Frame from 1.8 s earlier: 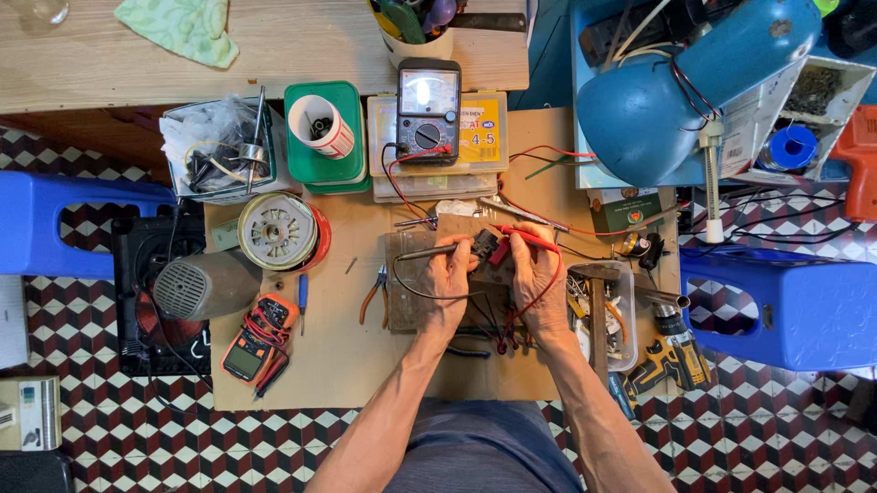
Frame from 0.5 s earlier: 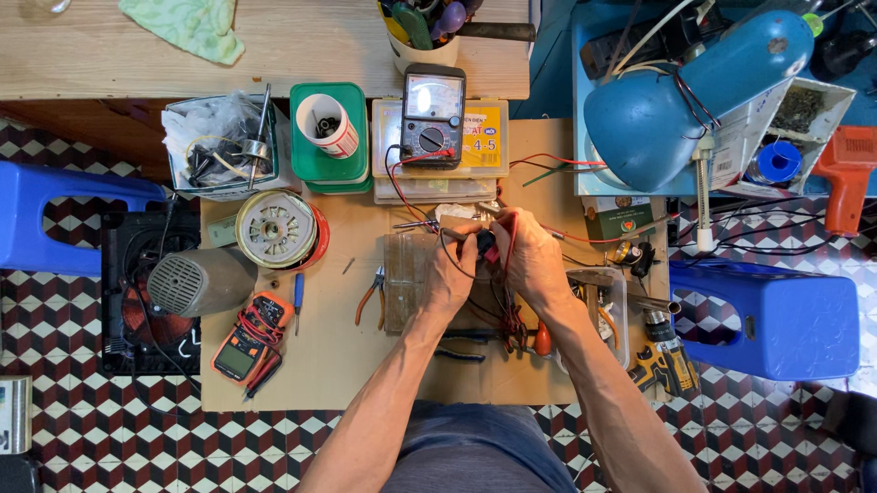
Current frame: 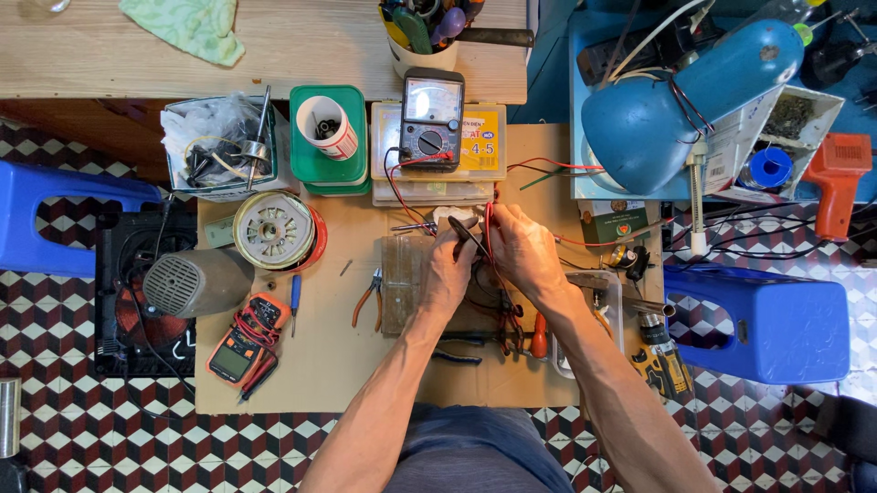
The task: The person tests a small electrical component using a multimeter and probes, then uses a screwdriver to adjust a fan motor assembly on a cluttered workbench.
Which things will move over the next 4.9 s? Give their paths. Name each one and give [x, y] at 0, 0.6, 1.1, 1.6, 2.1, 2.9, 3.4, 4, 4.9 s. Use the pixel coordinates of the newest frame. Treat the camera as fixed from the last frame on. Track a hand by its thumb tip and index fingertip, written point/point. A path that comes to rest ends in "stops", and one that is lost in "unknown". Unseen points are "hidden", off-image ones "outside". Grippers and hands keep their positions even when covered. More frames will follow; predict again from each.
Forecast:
black switch with red trigger: [482, 252] hidden hidden [494, 245] [498, 246] [498, 246] [498, 243] [500, 238] [501, 237]
right hand: [492, 224]/[492, 217] [489, 223]/[491, 215] [489, 222]/[495, 216] [513, 226]/[516, 206] [489, 274]/[500, 248] [480, 283]/[504, 250] [477, 281]/[499, 246] [490, 278]/[492, 256] [490, 278]/[505, 239]

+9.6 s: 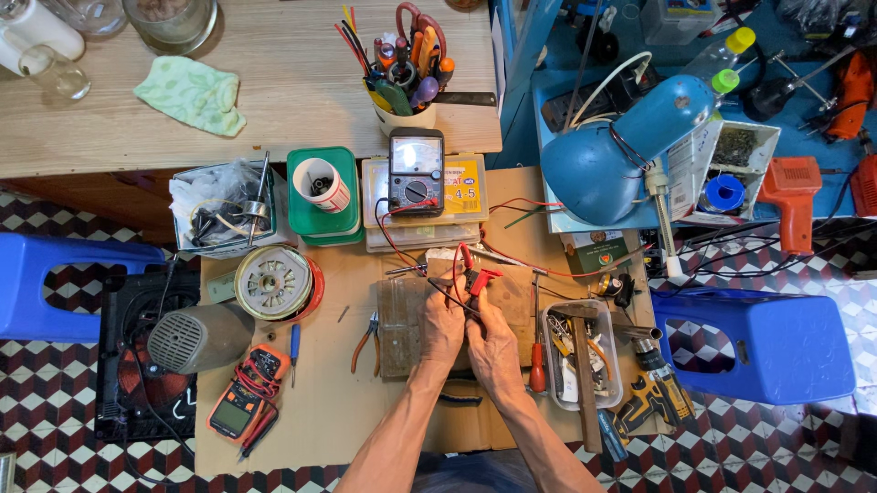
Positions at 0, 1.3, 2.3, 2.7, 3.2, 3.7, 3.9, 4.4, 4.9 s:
right hand: [473, 322]/[479, 285] [472, 320]/[474, 292] [473, 321]/[478, 288] [474, 320]/[480, 289] [489, 303]/[488, 291] [482, 290]/[477, 307] stops

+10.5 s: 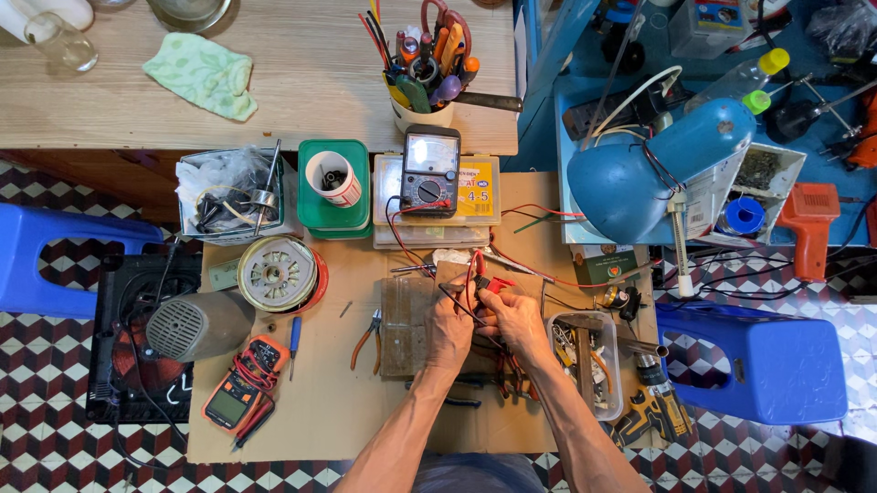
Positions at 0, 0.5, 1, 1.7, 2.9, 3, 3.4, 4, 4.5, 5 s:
black switch with red trigger: [489, 288] [489, 288] [489, 289] [490, 288] [489, 286] [486, 288] [477, 296] [471, 321] [509, 314] [540, 323]
black multimeter probe: [452, 296] [451, 296] [451, 297] [451, 295] [451, 286] [445, 287] [431, 264] [447, 307] [377, 319] [364, 339]
red multimeter probe: [480, 263] [479, 264] [480, 264] [480, 264] [478, 260] [475, 261] [475, 265] [463, 309] [389, 334] [379, 345]
left hand: [468, 288]/[470, 278] [468, 288]/[470, 279] [468, 288]/[470, 278] [468, 288]/[470, 279] [465, 290]/[465, 279] [464, 287]/[464, 281] [454, 287]/[452, 271] [460, 319]/[462, 302] [393, 336]/[374, 307] [529, 310]/[542, 317]
right hand: [484, 291]/[477, 303] [485, 291]/[478, 304] [484, 292]/[477, 305] [487, 293]/[478, 305] [486, 290]/[475, 304] [485, 290]/[474, 304] [491, 297]/[480, 309] [456, 323]/[468, 324] [524, 318]/[514, 323] [558, 323]/[540, 321]

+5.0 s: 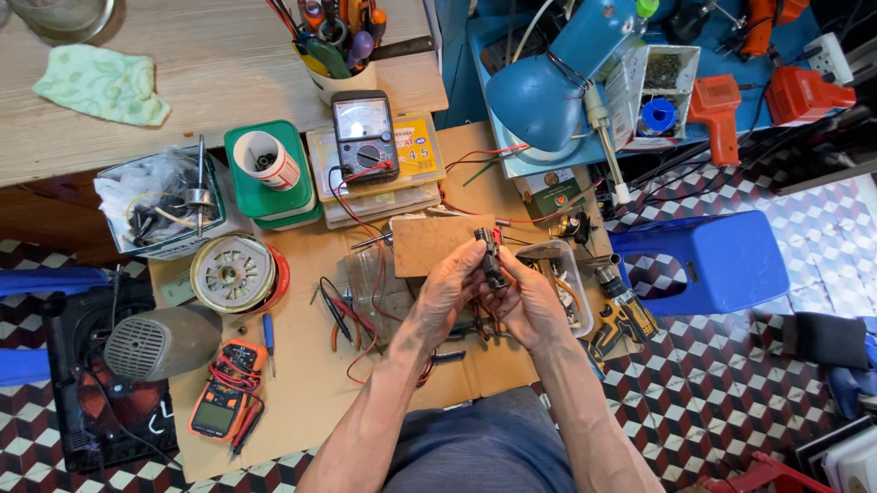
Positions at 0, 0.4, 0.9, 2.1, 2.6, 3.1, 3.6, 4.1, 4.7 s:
black switch with red trigger: [491, 257] [501, 240] [490, 239] [473, 323] [447, 328] [469, 335] [466, 329] [478, 320] [471, 315]
hammer with wooden handle: [547, 274] [547, 274] [547, 274] [548, 298] [533, 338] [503, 344] stops
left hand: [476, 245]/[491, 251] [489, 240]/[488, 217] [502, 253]/[473, 227] [482, 321]/[471, 308] [443, 304]/[446, 300] [469, 315]/[469, 313] [461, 309]/[461, 307] [473, 300]/[472, 298] [467, 295]/[465, 294]
right hand: [508, 254]/[492, 256] [522, 227]/[502, 230] [521, 225]/[501, 224] [540, 323]/[556, 310] [541, 361]/[544, 350] [536, 317]/[548, 302] [536, 310]/[548, 317] [536, 297]/[544, 289] [520, 299]/[521, 290]

